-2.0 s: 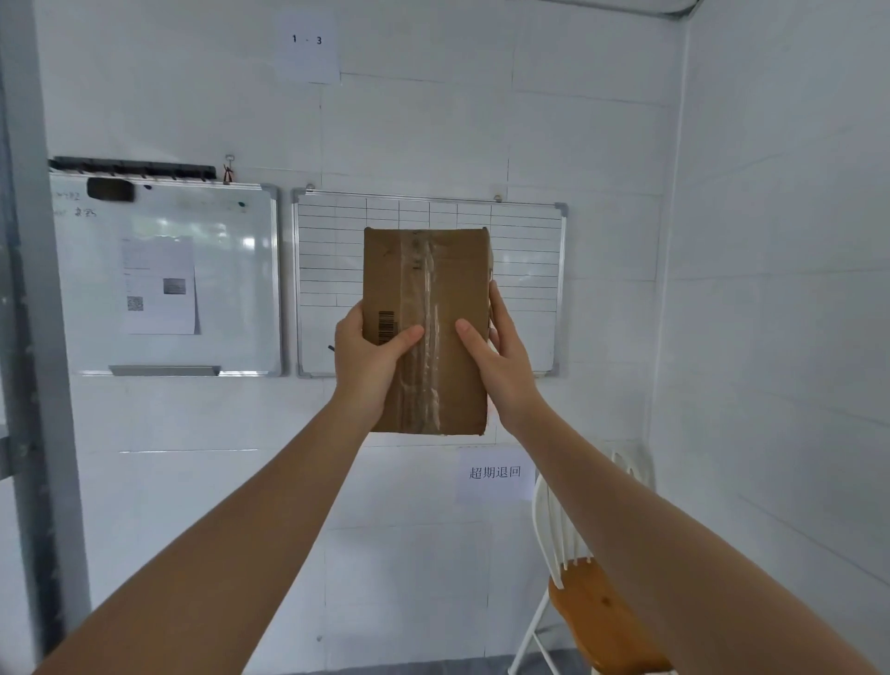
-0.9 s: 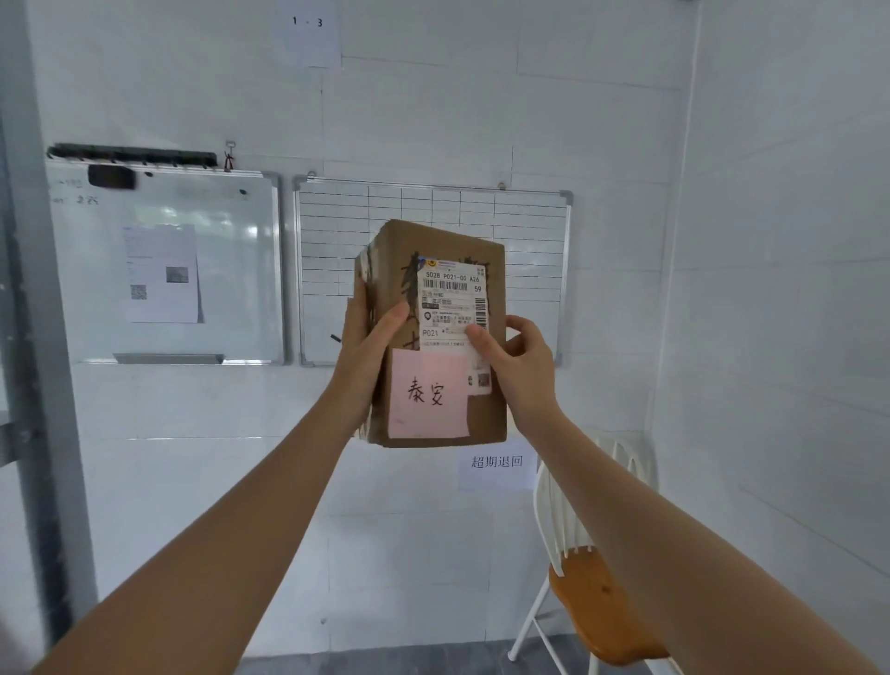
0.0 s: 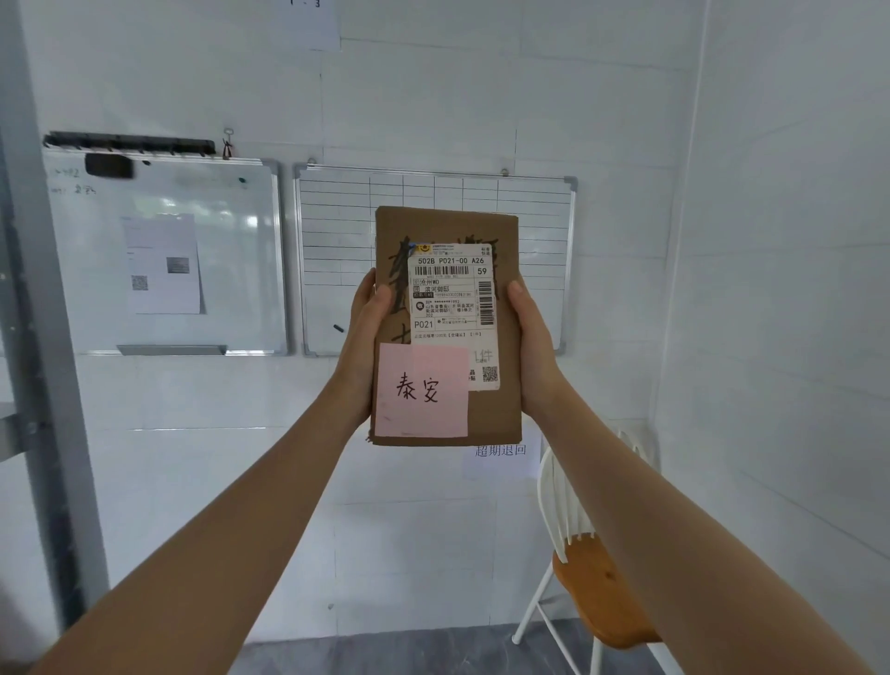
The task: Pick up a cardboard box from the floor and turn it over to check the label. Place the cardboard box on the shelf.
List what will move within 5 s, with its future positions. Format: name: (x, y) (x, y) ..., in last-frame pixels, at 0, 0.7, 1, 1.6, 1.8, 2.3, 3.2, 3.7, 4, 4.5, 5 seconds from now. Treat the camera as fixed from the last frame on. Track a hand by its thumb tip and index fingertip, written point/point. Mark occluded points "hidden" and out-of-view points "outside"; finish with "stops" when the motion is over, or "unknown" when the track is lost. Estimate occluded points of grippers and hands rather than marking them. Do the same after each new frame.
cardboard box with green lettering: (448, 327) (326, 345) (78, 434) hidden hidden hidden hidden hidden hidden hidden hidden
left hand: (393, 290)/(399, 282) (269, 299)/(232, 269) outside unknown
right hand: (499, 287)/(478, 274) (356, 307)/(354, 270) (143, 330)/(129, 283) unknown

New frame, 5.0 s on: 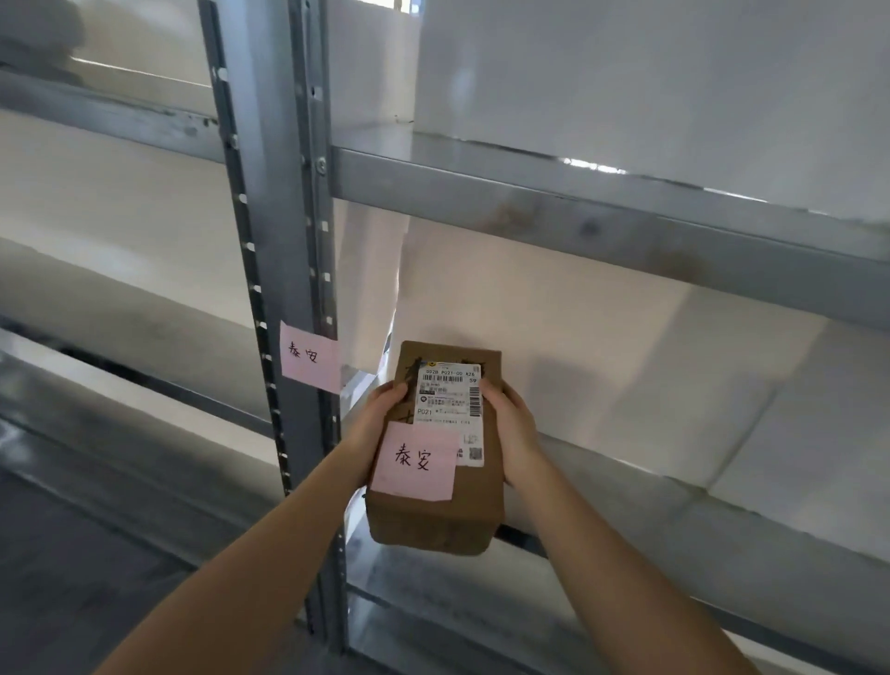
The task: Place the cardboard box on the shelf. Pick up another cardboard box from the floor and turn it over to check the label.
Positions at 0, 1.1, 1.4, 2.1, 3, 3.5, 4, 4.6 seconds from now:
cardboard box with green lettering: (439, 445) (447, 450) (447, 451) (449, 438) (466, 426) (458, 445) (458, 445) hidden
left hand: (408, 388)/(416, 395) (415, 382)/(423, 378) (411, 385)/(417, 376) (406, 414)/(406, 384) (440, 438)/(429, 375) (480, 488)/(478, 412) outside/(873, 639) unknown
right hand: (475, 381)/(480, 379) (485, 396)/(487, 399) (481, 399)/(488, 394) (469, 480)/(473, 424) (507, 446)/(525, 393) (628, 557)/(679, 478) outside unknown

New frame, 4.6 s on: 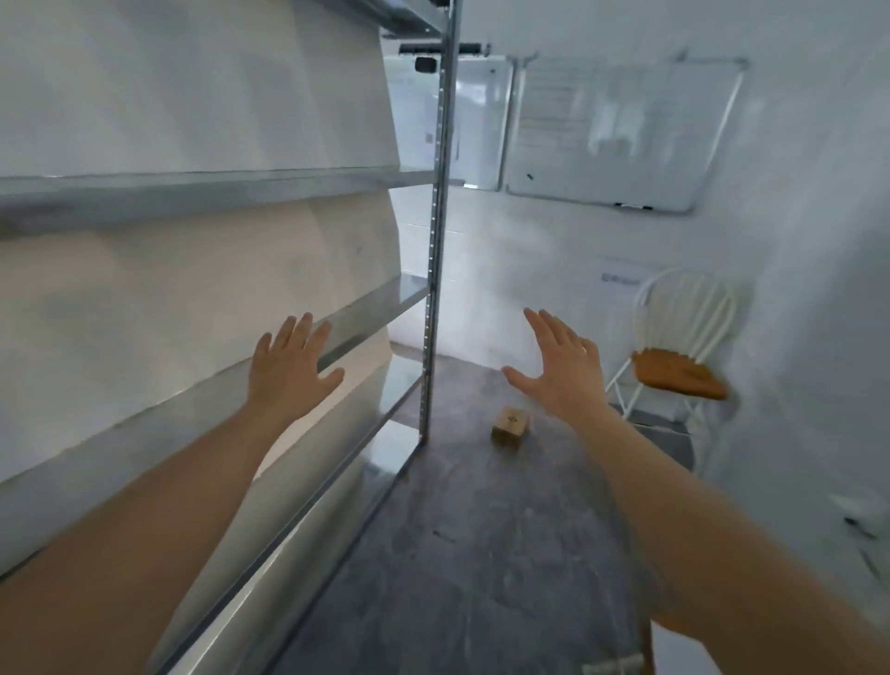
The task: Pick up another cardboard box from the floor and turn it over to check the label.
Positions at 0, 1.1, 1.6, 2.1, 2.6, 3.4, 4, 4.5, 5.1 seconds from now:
cardboard box with black diamond logo: (510, 427) (510, 427) (510, 427) (510, 427) (510, 427) (510, 427) (511, 425) (521, 333) (547, 200)
left hand: (341, 363)/(324, 314) (504, 276)/(502, 257) (522, 263)/(520, 249) (521, 276)/(518, 264) (518, 326)/(515, 317) (511, 418)/(503, 408) (511, 415)/(505, 420) (520, 327)/(514, 330) (543, 196)/(535, 195)
right hand: (504, 362)/(530, 304) (571, 287)/(590, 265) (571, 267)/(585, 250) (556, 280)/(567, 268) (540, 330)/(549, 320) (515, 421)/(526, 416) (515, 416)/(531, 416) (524, 325)/(542, 320) (552, 197)/(573, 186)

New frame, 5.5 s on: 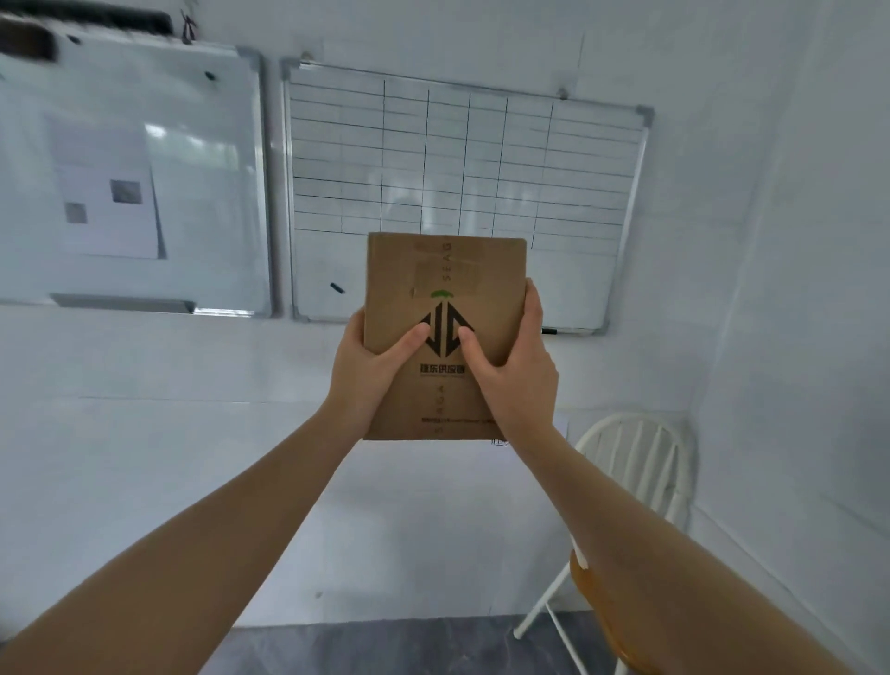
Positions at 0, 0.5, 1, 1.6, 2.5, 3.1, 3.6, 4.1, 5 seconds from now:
cardboard box with black diamond logo: (444, 337) (387, 340) (377, 289) (417, 310) (506, 318) (495, 311) (545, 336) (523, 363) (397, 356)
left hand: (426, 324)/(391, 303) (372, 315)/(330, 280) (351, 260)/(302, 233) (425, 283)/(313, 194) (500, 285)/(397, 207) (435, 276)/(392, 235) (456, 308)/(376, 227) (424, 319)/(390, 272) (288, 305)/(274, 266)
right hand: (459, 326)/(528, 275) (420, 321)/(524, 245) (444, 262)/(542, 184) (463, 271)/(558, 203) (575, 245)/(577, 167) (556, 301)/(577, 287) (577, 316)/(639, 298) (551, 354)/(574, 288) (445, 337)/(468, 279)

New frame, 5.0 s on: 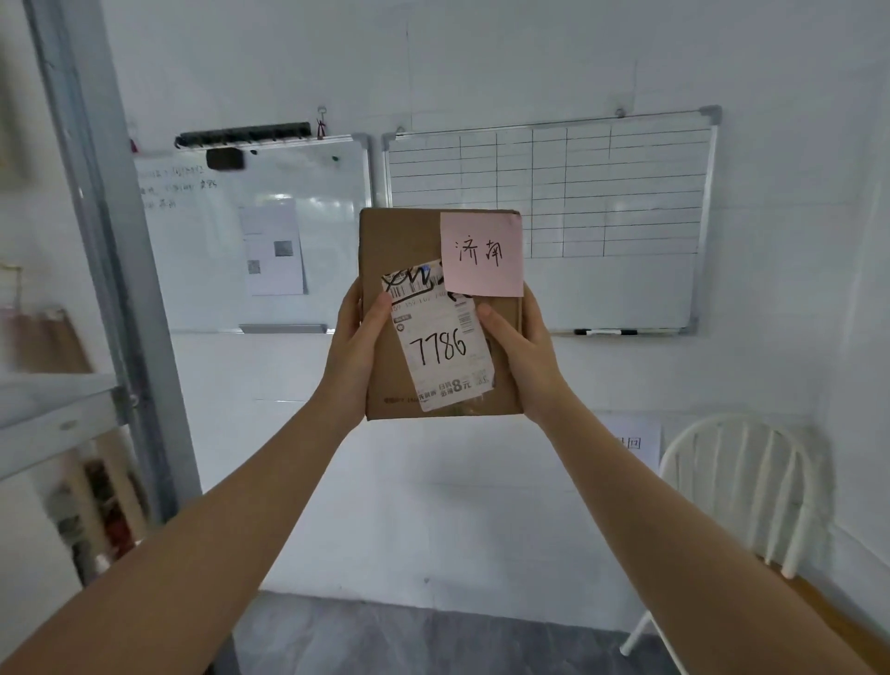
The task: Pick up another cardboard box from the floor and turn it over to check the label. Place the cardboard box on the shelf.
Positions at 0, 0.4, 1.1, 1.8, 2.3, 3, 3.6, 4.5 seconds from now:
cardboard box with black diamond logo: (442, 313) (369, 331) hidden hidden hidden hidden hidden hidden
left hand: (387, 292)/(380, 275) (302, 317)/(274, 296) unknown
right hand: (476, 307)/(498, 274) (409, 318)/(418, 271) unknown

